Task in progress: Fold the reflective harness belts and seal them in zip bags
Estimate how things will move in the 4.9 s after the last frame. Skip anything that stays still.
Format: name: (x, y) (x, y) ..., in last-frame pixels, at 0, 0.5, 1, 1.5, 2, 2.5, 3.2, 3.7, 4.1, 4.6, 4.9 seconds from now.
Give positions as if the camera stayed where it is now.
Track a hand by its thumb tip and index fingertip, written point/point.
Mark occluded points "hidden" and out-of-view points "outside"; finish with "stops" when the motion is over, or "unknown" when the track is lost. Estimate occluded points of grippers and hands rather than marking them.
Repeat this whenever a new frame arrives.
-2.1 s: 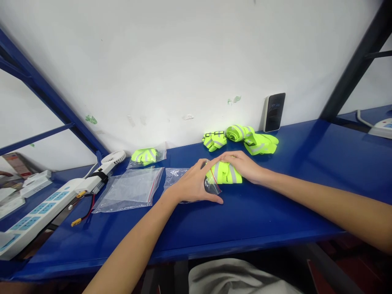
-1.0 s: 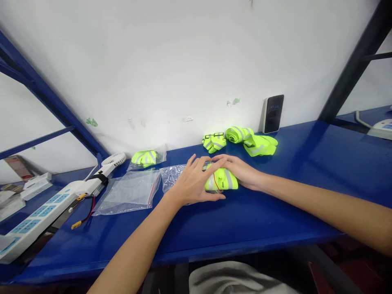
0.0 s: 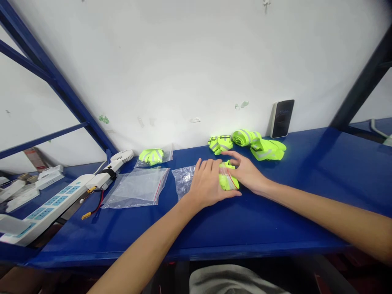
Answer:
neon yellow reflective harness belt: (224, 176) (218, 173) (198, 176) (190, 172) (209, 174) (230, 193) (229, 198) (234, 202) stops
clear zip bag: (197, 180) (197, 177) (204, 175) (197, 172) (209, 169) (228, 194) (230, 197) (234, 201) stops
left hand: (241, 196)/(224, 162) (233, 190)/(221, 161) (236, 183)/(236, 167) (228, 175)/(229, 159) (196, 150)/(200, 143) (207, 161)/(209, 169) (212, 173)/(207, 168) (217, 171)/(217, 166) (222, 179)/(220, 166) (218, 176)/(216, 175) (213, 171)/(211, 177)
right hand: (220, 170)/(220, 154) (221, 171)/(220, 157) (224, 174)/(228, 177) (226, 176)/(217, 180) (227, 160)/(222, 158) (223, 161)/(230, 165) (231, 170)/(229, 165) (228, 171)/(225, 174) (225, 177)/(226, 180) (223, 175)/(223, 178) (223, 173)/(224, 176)

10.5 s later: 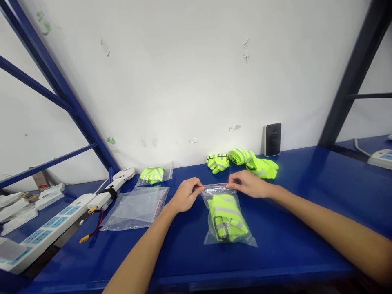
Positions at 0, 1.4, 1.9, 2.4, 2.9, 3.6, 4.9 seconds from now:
neon yellow reflective harness belt: (227, 217) (217, 214) (212, 215) (187, 168) (179, 168) stops
clear zip bag: (227, 216) (216, 213) (211, 213) (186, 169) (182, 169) (185, 167) (185, 167)
neon yellow reflective harness belt with black buckle: (218, 163) (218, 163) (218, 163) (218, 163) (218, 163) (214, 167) (213, 201)
left hand: (203, 187)/(200, 192) (200, 185)/(200, 188) (196, 183)/(197, 173) (163, 169)/(166, 167) (189, 182)/(192, 178) (197, 188)/(202, 186) (204, 204)/(211, 185)
right hand: (226, 186)/(233, 191) (230, 192)/(235, 195) (233, 205)/(206, 196) (202, 169)/(192, 161) (197, 178)/(187, 169) (213, 166)/(211, 160) (222, 202)/(211, 184)

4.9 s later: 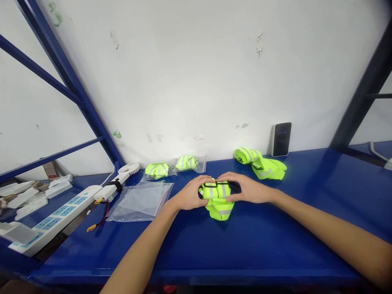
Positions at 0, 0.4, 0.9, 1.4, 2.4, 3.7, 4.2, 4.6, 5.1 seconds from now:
neon yellow reflective harness belt with black buckle: (217, 198) (219, 197) (217, 206) (226, 207) (223, 217) (230, 221) (229, 221) (229, 220) (234, 221)
left hand: (209, 201)/(216, 183) (211, 188)/(211, 175) (216, 194)/(206, 165) (213, 189)/(212, 175) (203, 174)/(202, 167) (207, 179)/(207, 174) (206, 175)/(214, 180) (209, 176)/(215, 185) (216, 184)/(220, 183)
right hand: (228, 200)/(216, 181) (226, 195)/(214, 176) (223, 186)/(215, 179) (228, 178)/(222, 175) (221, 189)/(216, 182) (221, 180)/(225, 189) (221, 185)/(219, 168) (222, 184)/(217, 179) (223, 184)/(219, 180)

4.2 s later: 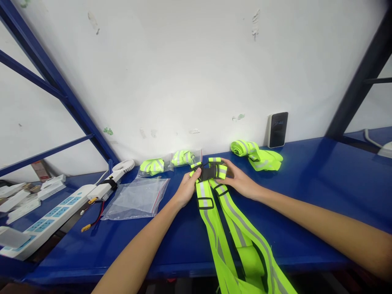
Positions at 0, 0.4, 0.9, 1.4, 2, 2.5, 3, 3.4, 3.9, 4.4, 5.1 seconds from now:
left hand: (201, 169)/(210, 174) (204, 170)/(211, 179) (211, 178)/(216, 177) (212, 177)/(214, 176) (212, 176)/(213, 177) (210, 173)/(211, 175) (209, 174)/(210, 177) (209, 172)/(212, 175) (212, 173)/(210, 174) (213, 178)/(215, 173) (212, 179)/(215, 174)
right hand: (217, 179)/(215, 161) (218, 178)/(213, 173) (219, 178)/(215, 174) (219, 177)/(216, 177) (215, 178)/(213, 178) (218, 173)/(214, 172) (217, 174)/(216, 173) (218, 173)/(215, 172) (214, 177)/(212, 176) (214, 179)/(213, 179) (215, 176)/(210, 177)

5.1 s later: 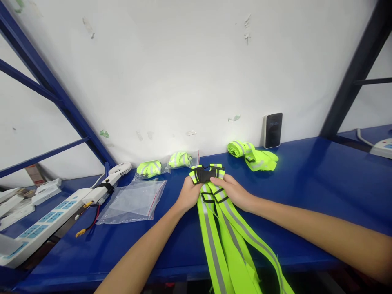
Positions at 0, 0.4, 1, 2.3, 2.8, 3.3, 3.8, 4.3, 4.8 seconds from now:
left hand: (208, 181)/(212, 176) (207, 183)/(210, 173) (206, 176)/(204, 165) (207, 178)/(206, 167) (207, 176)/(209, 171) (207, 177)/(207, 169) (207, 178)/(209, 175) (212, 184)/(199, 162) (212, 182)/(210, 175)
right hand: (211, 177)/(207, 179) (211, 177)/(206, 170) (212, 176)/(211, 167) (212, 177)/(208, 178) (217, 181)/(211, 176) (215, 178)/(210, 165) (217, 168)/(214, 173) (218, 172)/(214, 163) (217, 175)/(214, 162)

